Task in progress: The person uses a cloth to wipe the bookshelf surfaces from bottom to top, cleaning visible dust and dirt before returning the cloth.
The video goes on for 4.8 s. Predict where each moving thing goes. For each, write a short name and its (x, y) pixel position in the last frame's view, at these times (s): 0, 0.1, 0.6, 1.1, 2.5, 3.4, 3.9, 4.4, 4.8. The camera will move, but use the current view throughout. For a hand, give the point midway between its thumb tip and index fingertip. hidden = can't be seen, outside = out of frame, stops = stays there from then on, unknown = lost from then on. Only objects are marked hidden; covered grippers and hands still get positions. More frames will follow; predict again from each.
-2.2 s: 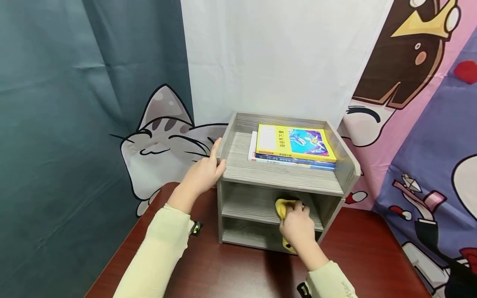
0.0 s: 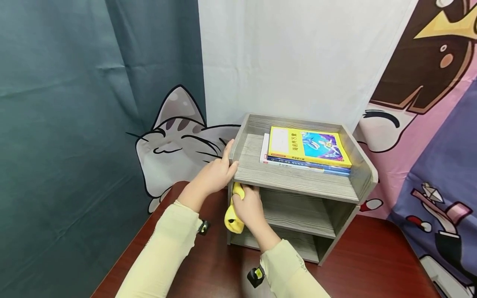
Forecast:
yellow cloth: (234, 213) (233, 210) (234, 212) (232, 211) (265, 214) (311, 217) (314, 225) (330, 240) (317, 220)
left hand: (234, 150) (234, 150) (234, 150) (234, 151) (234, 149) (231, 154) (299, 224) (331, 227) (335, 236)
right hand: (236, 192) (236, 194) (234, 193) (233, 194) (268, 217) (315, 224) (315, 230) unknown

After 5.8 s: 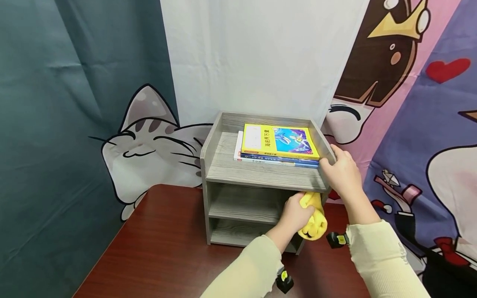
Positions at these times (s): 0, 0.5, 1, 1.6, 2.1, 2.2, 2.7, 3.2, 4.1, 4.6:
yellow cloth: (315, 219) (312, 222) (317, 220) (319, 222) (307, 224) (305, 225) (285, 218) (226, 202) (283, 198) (323, 185)
left hand: (315, 202) (314, 212) (317, 205) (319, 204) (309, 217) (307, 219) (279, 221) (227, 212) (290, 183) (320, 167)

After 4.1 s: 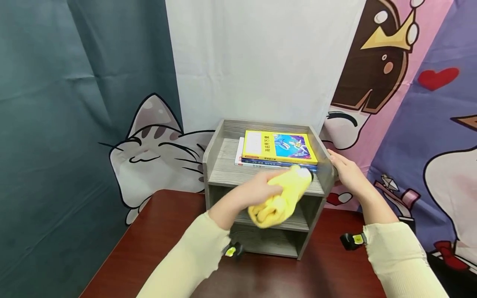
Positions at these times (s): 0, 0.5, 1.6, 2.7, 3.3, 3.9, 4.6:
yellow cloth: (281, 199) (320, 188) (319, 185) (297, 177) (238, 169) (261, 172) (309, 191)
left hand: (288, 184) (317, 170) (319, 167) (293, 178) (237, 168) (259, 177) (307, 184)

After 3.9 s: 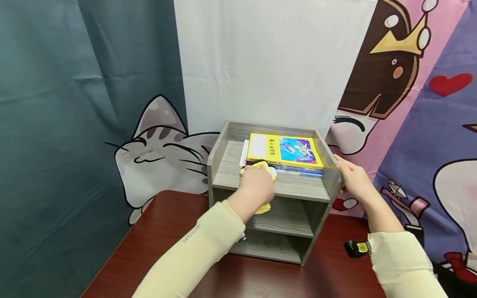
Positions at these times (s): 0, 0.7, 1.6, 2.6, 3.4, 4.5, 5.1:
yellow cloth: (266, 175) (314, 196) (330, 189) (255, 176) (218, 166) (224, 153) (227, 146)
left hand: (264, 180) (313, 189) (331, 170) (250, 180) (232, 168) (241, 165) (240, 161)

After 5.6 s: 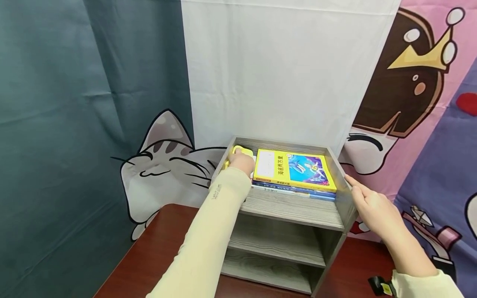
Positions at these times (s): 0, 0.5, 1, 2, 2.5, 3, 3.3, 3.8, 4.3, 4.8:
yellow cloth: (238, 154) (239, 152) (230, 163) (226, 173) (230, 161) (235, 150) (234, 155) (245, 147) (252, 149) (258, 147)
left hand: (247, 170) (246, 169) (243, 185) (244, 184) (248, 167) (247, 158) (249, 164) (251, 161) (246, 144) (258, 151)

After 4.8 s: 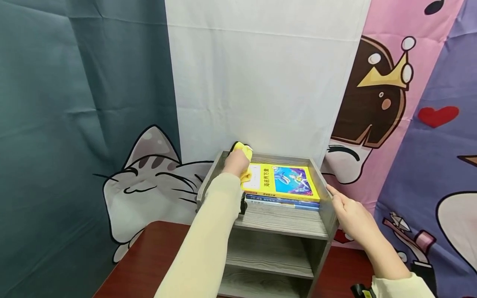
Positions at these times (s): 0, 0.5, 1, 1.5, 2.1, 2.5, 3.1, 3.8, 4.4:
yellow cloth: (244, 158) (231, 152) (243, 155) (288, 161) (305, 164) (312, 174) (314, 190) (319, 215) (318, 230)
left hand: (245, 162) (239, 162) (258, 163) (284, 164) (301, 172) (310, 180) (318, 190) (323, 210) (328, 219)

